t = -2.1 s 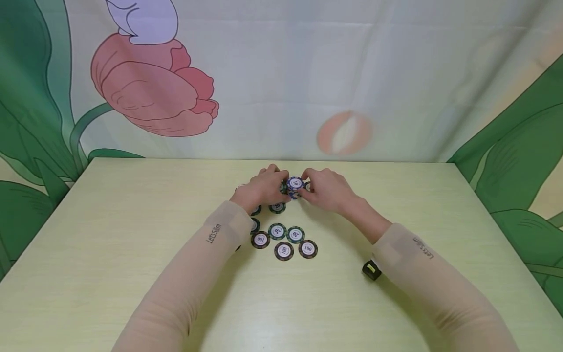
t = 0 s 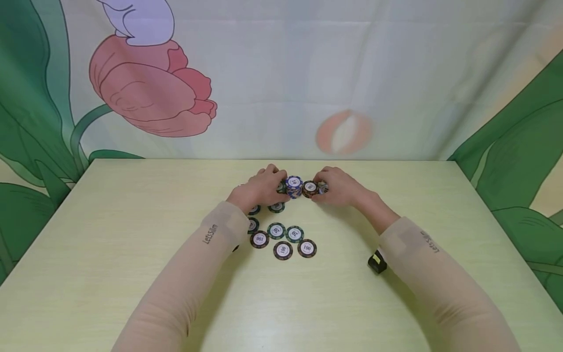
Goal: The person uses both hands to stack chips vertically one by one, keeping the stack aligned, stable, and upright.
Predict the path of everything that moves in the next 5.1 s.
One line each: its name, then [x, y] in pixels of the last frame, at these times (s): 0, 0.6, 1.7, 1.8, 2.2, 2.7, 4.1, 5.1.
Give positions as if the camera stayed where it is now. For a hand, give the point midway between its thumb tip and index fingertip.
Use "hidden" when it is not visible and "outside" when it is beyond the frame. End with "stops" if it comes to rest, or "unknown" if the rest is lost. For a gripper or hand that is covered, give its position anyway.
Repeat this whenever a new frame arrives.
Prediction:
brown poker chip: [307, 248] [307, 248] [307, 248] [307, 248] [307, 248] [307, 248] [296, 242] [303, 210]
left hand: [282, 187] [282, 187] [283, 187] [282, 186] [279, 188] [282, 209] [291, 237] [297, 208]

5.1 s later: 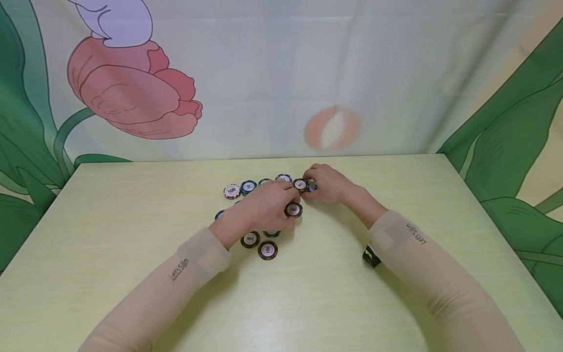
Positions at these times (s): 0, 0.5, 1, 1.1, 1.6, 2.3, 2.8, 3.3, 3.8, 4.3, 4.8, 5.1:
brown poker chip: [294, 209] [296, 195] [300, 187] stops
brown poker chip: [267, 250] [267, 250] [267, 250] [267, 250] [267, 250] [267, 250] [267, 250] [267, 250] [267, 250] [267, 250] [267, 252] [282, 246]
left hand: [287, 207] [292, 192] [292, 183] [291, 182] [292, 182] [293, 188] [291, 188] [290, 187] [295, 187] [281, 217] [266, 239] [274, 236]

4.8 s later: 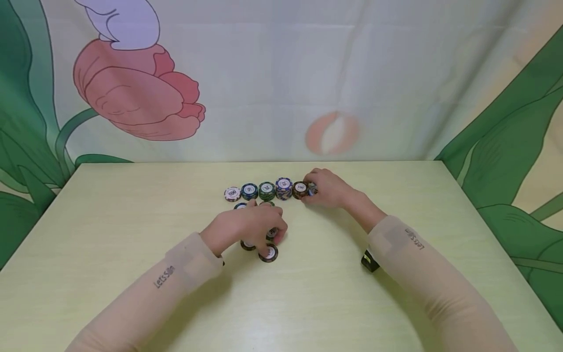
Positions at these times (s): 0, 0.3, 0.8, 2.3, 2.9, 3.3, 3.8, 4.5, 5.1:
brown poker chip: [268, 253] [283, 246] [290, 229] [296, 215] [298, 201] [302, 192] stops
left hand: [266, 242] [274, 238] [280, 224] [285, 213] [289, 200] [291, 193] stops

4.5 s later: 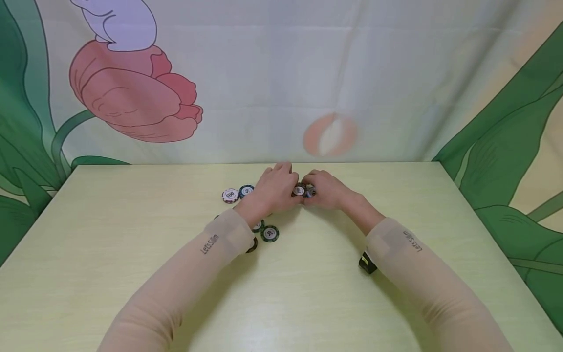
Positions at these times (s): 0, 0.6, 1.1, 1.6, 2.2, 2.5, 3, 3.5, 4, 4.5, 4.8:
brown poker chip: [252, 245] [252, 245] [252, 245] [252, 245] [247, 244] [247, 244] [252, 248] [263, 252] [283, 247] [291, 238] [292, 238]
left hand: [290, 192] [289, 192] [289, 190] [273, 216] [247, 233] [244, 231] [250, 234] [260, 240] [279, 237] [285, 228] [278, 233]

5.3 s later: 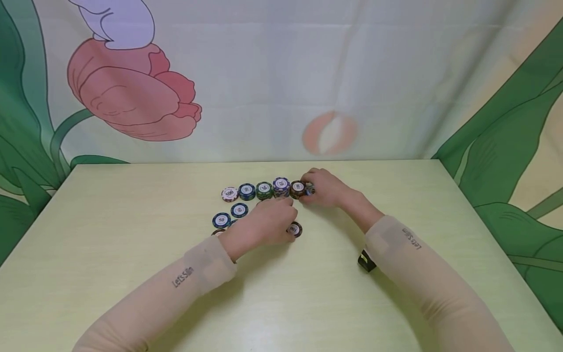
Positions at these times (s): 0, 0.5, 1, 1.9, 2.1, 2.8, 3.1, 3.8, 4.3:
brown poker chip: [294, 230] [294, 230] [298, 214] [299, 190] [299, 189] [298, 188] [299, 187] [299, 185] hidden
left hand: [284, 226] [283, 226] [286, 212] [290, 192] [290, 192] [289, 190] [288, 190] [288, 188] [291, 200]

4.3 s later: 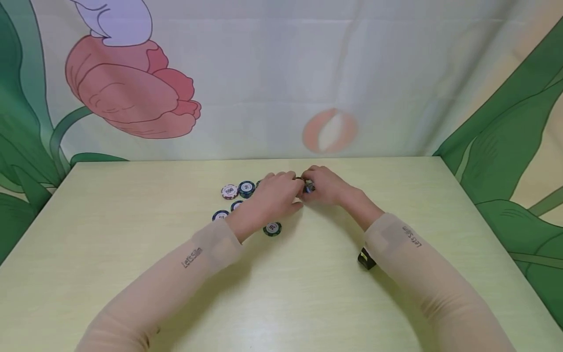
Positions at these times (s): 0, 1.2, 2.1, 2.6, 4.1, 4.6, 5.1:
brown poker chip: hidden hidden [225, 235] [227, 237] [275, 208] [288, 197] [296, 191]
left hand: [291, 198] [237, 227] [223, 231] [221, 230] [267, 207] [280, 196] [287, 193]

